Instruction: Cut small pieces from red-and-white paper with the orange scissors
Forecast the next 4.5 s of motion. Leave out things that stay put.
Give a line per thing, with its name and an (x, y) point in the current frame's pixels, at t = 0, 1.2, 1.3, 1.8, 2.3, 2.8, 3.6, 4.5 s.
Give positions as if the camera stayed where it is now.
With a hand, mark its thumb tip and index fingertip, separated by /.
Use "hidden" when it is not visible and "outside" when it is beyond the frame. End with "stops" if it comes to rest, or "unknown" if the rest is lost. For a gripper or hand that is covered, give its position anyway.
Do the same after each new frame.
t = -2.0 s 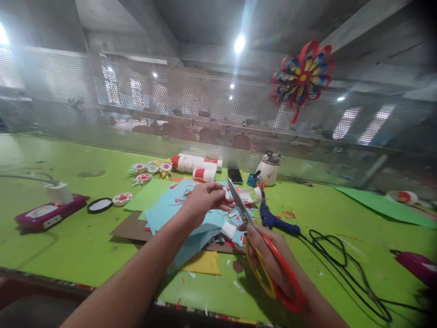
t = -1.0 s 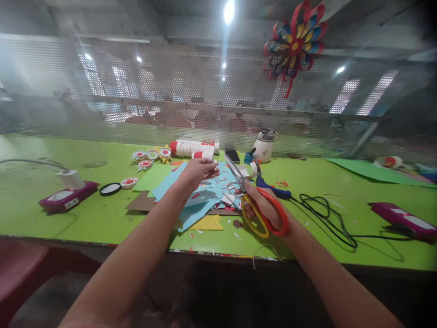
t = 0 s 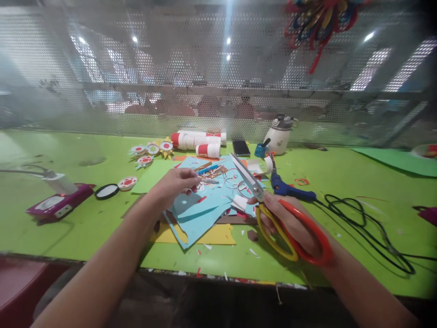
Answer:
orange and yellow handled scissors: (266, 203) (267, 204) (268, 204) (271, 201) (278, 193) (276, 171) (268, 175) (248, 199)
tiny red-and-white paper cutout: (199, 184) (202, 198) stops
larger white paper scrap: (240, 202) (240, 202) (240, 202) (238, 202) (238, 169) (249, 178) (242, 172) (222, 153)
left hand: (203, 181)/(200, 184) (201, 199)/(202, 201) (201, 199)/(201, 201) (230, 202)/(236, 201) (230, 177)/(236, 177) (230, 188)/(245, 184) (234, 174)/(231, 181) (217, 158)/(215, 166)
right hand: (264, 195)/(253, 208) (263, 193)/(270, 227) (263, 193)/(269, 226) (270, 192)/(258, 209) (270, 187)/(265, 200) (256, 173)/(254, 171) (250, 178)/(250, 172) (241, 200)/(234, 207)

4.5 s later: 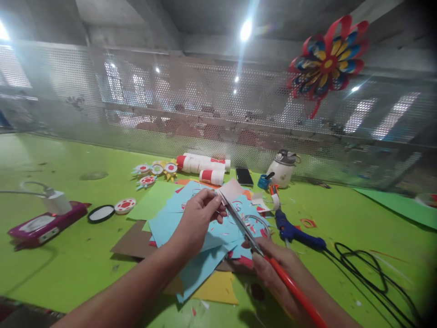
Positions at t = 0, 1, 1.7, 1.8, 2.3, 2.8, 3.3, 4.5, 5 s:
larger white paper scrap: (230, 190) (231, 192) (231, 192) (231, 191) (231, 193) (225, 208) (220, 222) stops
small red-and-white paper snippet: hidden hidden hidden hidden hidden (222, 201) (217, 196) (215, 191) (219, 194)
left hand: (226, 197)/(223, 204) (227, 198)/(223, 206) (226, 199)/(222, 206) (226, 199)/(221, 206) (224, 200)/(221, 207) (228, 204)/(224, 210) (221, 195)/(217, 199) (219, 192)/(216, 195) (223, 197)/(223, 192)
right hand: (250, 253)/(239, 254) (251, 251)/(241, 256) (250, 250)/(242, 261) (249, 251)/(240, 261) (248, 250)/(241, 261) (251, 244)/(243, 256) (251, 247)/(252, 266) (245, 252)/(235, 251) (246, 253)/(236, 254)

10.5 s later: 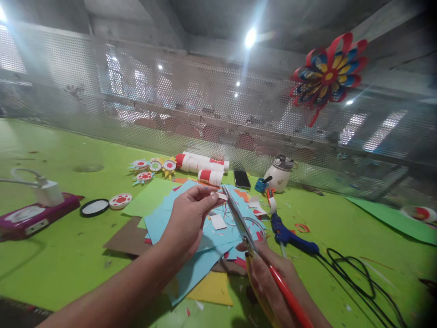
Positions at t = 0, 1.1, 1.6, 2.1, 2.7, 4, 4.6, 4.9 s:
orange and yellow handled scissors: (254, 251) (249, 257) hidden hidden (250, 265) stops
small red-and-white paper snippet: (221, 196) (208, 188) (207, 191) (208, 193) stops
left hand: (222, 195)/(218, 192) (209, 184)/(209, 180) (212, 188)/(214, 181) (214, 190)/(217, 185) (214, 192)/(217, 186) (213, 193)/(216, 189) stops
right hand: (248, 253)/(235, 252) (251, 268)/(232, 269) unknown

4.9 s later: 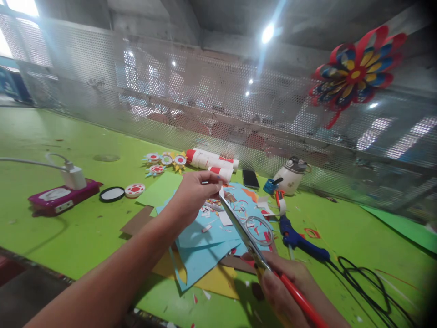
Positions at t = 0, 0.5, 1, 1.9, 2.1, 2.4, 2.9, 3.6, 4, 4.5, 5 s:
left hand: (226, 188)/(229, 185) (226, 189)/(228, 187) (224, 186)/(226, 182) (225, 178)/(223, 178) stops
right hand: (261, 270)/(236, 262) (259, 270)/(236, 263) (258, 272)/(240, 271) (258, 263)/(240, 257) (258, 263)/(239, 257) (259, 263)/(239, 257) (260, 262)/(240, 258) (259, 263)/(239, 258) (260, 261)/(238, 257) (259, 263)/(238, 257) (256, 264)/(237, 254)

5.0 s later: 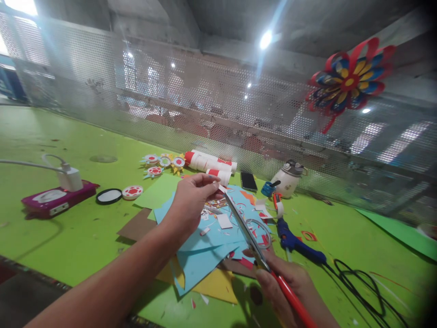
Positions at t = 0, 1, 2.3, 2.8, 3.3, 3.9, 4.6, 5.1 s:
orange and yellow handled scissors: (262, 260) (260, 258) hidden (261, 262) (259, 274) (262, 258) stops
left hand: (223, 184)/(221, 182) (224, 184)/(221, 187) (227, 188)/(221, 191) (227, 187)/(222, 191) (224, 182)/(220, 187) (228, 183)/(225, 188) stops

